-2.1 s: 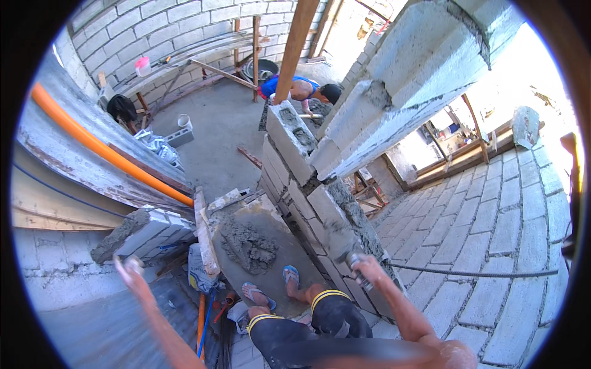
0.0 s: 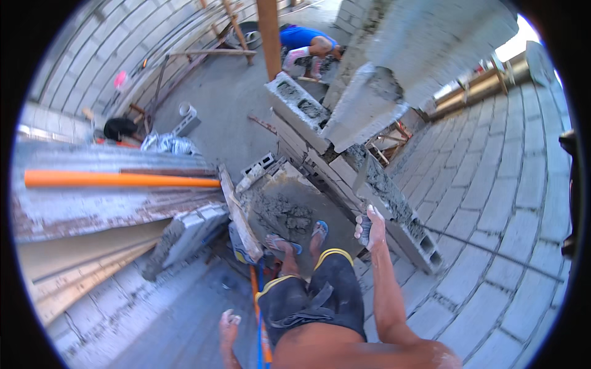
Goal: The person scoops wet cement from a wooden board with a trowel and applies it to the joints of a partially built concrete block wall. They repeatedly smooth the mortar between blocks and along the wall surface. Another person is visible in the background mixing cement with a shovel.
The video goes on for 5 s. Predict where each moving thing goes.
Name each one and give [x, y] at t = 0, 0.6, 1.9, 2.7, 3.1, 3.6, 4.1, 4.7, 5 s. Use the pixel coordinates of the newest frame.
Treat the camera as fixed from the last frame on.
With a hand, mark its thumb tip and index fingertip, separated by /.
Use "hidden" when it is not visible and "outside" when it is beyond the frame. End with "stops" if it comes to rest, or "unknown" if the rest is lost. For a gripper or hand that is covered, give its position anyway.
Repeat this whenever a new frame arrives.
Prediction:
metal masonry trowel: [365, 205] [371, 175] [380, 161] [384, 164] [376, 174] [368, 164] [369, 168] [374, 180] [367, 167]
left hand: [237, 318]/[231, 310] [265, 332]/[261, 325] [272, 323]/[265, 317] [273, 317]/[267, 311] [258, 318]/[252, 312] [271, 320]/[265, 313] stops
right hand: [373, 207]/[363, 206] [384, 177]/[370, 180] [390, 159]/[379, 170] [394, 163]/[381, 174] [388, 172]/[371, 177] [385, 165]/[367, 173] [387, 172]/[369, 178] [394, 187]/[376, 192] [380, 168]/[364, 171]

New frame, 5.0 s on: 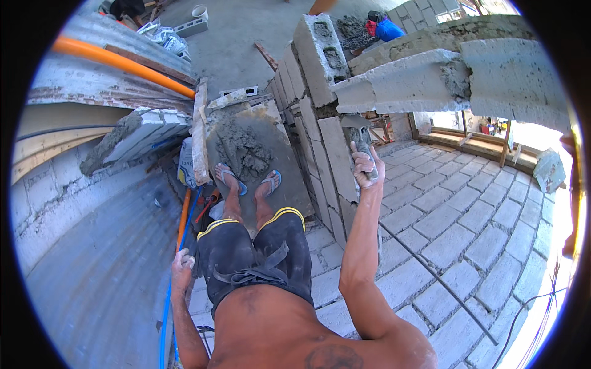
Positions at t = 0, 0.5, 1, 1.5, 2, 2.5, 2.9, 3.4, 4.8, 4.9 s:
metal masonry trowel: [360, 141] [323, 161] [334, 150] [356, 143] [331, 151] [341, 146] [352, 145] [358, 170] [336, 153] [337, 147]
left hand: [191, 262]/[188, 253] [160, 255]/[156, 246] [158, 243]/[155, 234] [172, 256]/[169, 247] [177, 255]/[173, 244] [182, 256]/[178, 244] [182, 254]/[178, 243] [189, 258]/[183, 247] [157, 232]/[154, 220] [162, 237]/[160, 226]
right hand: [372, 149]/[356, 143] [320, 174]/[313, 169] [337, 145]/[331, 149] [362, 144]/[355, 150] [335, 160]/[327, 157] [345, 146]/[340, 150] [356, 147]/[349, 151] [364, 170]/[357, 176] [340, 154]/[334, 154] [340, 149]/[334, 151]

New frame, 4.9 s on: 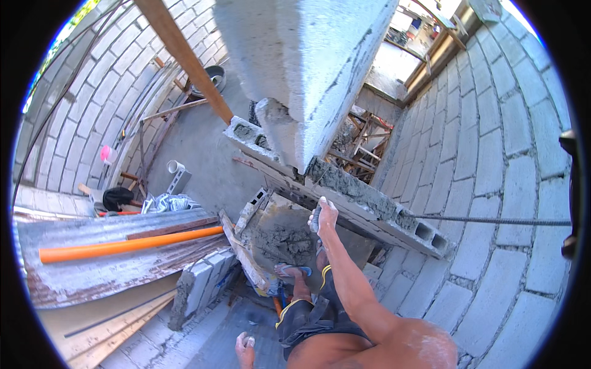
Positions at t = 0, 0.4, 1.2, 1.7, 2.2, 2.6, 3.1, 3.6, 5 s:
metal masonry trowel: [319, 199] [324, 200] [366, 211] [329, 197] [336, 196] [345, 181] [341, 175] [314, 199] [374, 182]
left hand: [253, 341]/[247, 334] [267, 345]/[260, 339] [253, 341]/[247, 335] [245, 336]/[239, 330] [250, 338]/[243, 331] [284, 335]/[276, 330] [305, 326]/[296, 322] [275, 333]/[266, 327] [267, 301]/[259, 297]
right hand: [322, 199]/[320, 204] [325, 213]/[332, 197] [365, 233]/[370, 214] [323, 204]/[336, 200] [334, 215]/[343, 199] [347, 193]/[349, 184] [352, 189]/[353, 186] [323, 210]/[328, 204] [381, 199]/[380, 186]

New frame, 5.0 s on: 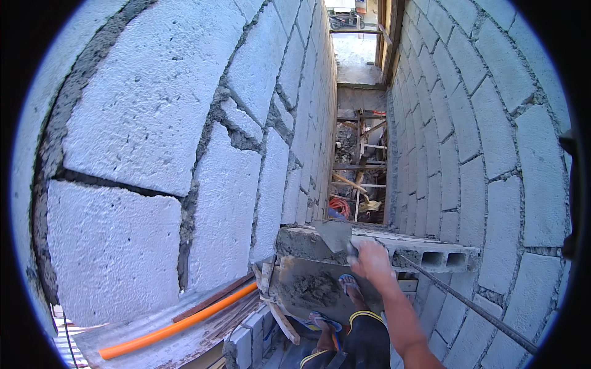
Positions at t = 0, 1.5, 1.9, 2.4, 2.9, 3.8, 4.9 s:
metal masonry trowel: [344, 244] [322, 294] [329, 283] [335, 281] [314, 300] [213, 266] [248, 288]
left hand: outside/[273, 366] [311, 314]/[309, 313] [314, 309]/[313, 304] [307, 309]/[305, 306] [303, 322]/[302, 318] outside [221, 325]/[221, 320]
right hand: [355, 262]/[353, 245] [323, 310]/[328, 295] [334, 290]/[337, 282] [340, 290]/[341, 282] [324, 312]/[325, 310] [218, 265]/[221, 267] [253, 301]/[261, 300]

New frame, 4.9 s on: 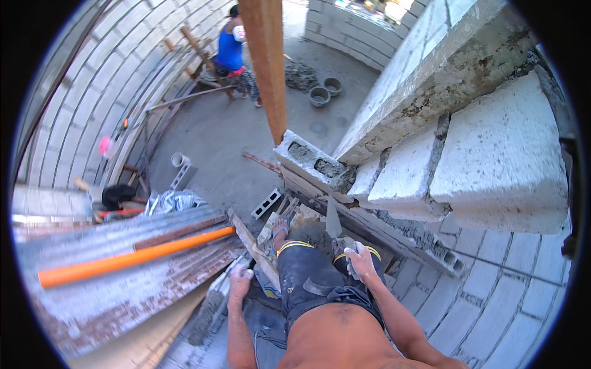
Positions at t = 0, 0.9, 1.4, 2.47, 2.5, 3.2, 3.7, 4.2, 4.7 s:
metal masonry trowel: [338, 234] [317, 207] [344, 191] [341, 186] [341, 188] [345, 186] [337, 192] [337, 189] [336, 194]
left hand: [248, 273]/[245, 266] [214, 237]/[214, 231] [221, 232]/[222, 226] [220, 230]/[220, 224] [221, 231]/[221, 224] [223, 228]/[224, 222] [219, 226]/[219, 218] [219, 228]/[220, 223] [221, 232]/[221, 228]
right hand: [345, 250]/[347, 251] [324, 211]/[318, 221] [346, 193]/[340, 198] [351, 193]/[346, 195] [351, 193]/[346, 196] [350, 198]/[344, 199] [344, 203]/[338, 203] [349, 195]/[345, 191] [338, 200]/[339, 200]

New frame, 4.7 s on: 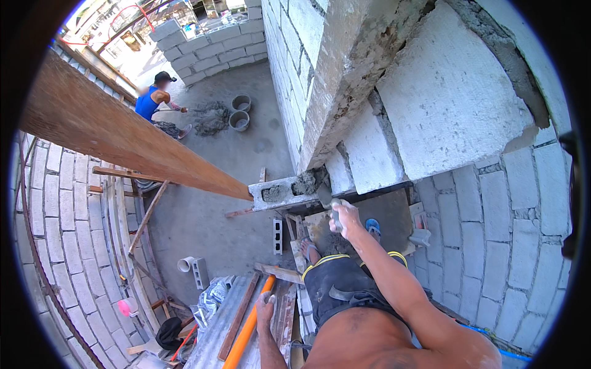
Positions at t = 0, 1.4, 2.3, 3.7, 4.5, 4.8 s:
metal masonry trowel: [328, 203] [334, 215] [327, 200] [315, 184] [314, 192] [318, 192]
left hand: [273, 298]/[270, 294] [271, 306]/[267, 303] [266, 303]/[262, 298] [256, 310]/[253, 305] [252, 307]/[248, 301] [251, 306]/[248, 303]
right hand: [333, 206]/[334, 205] [343, 212]/[343, 220] [329, 200]/[331, 202] [320, 186]/[325, 186] [315, 191]/[318, 192] [316, 199]/[319, 199]

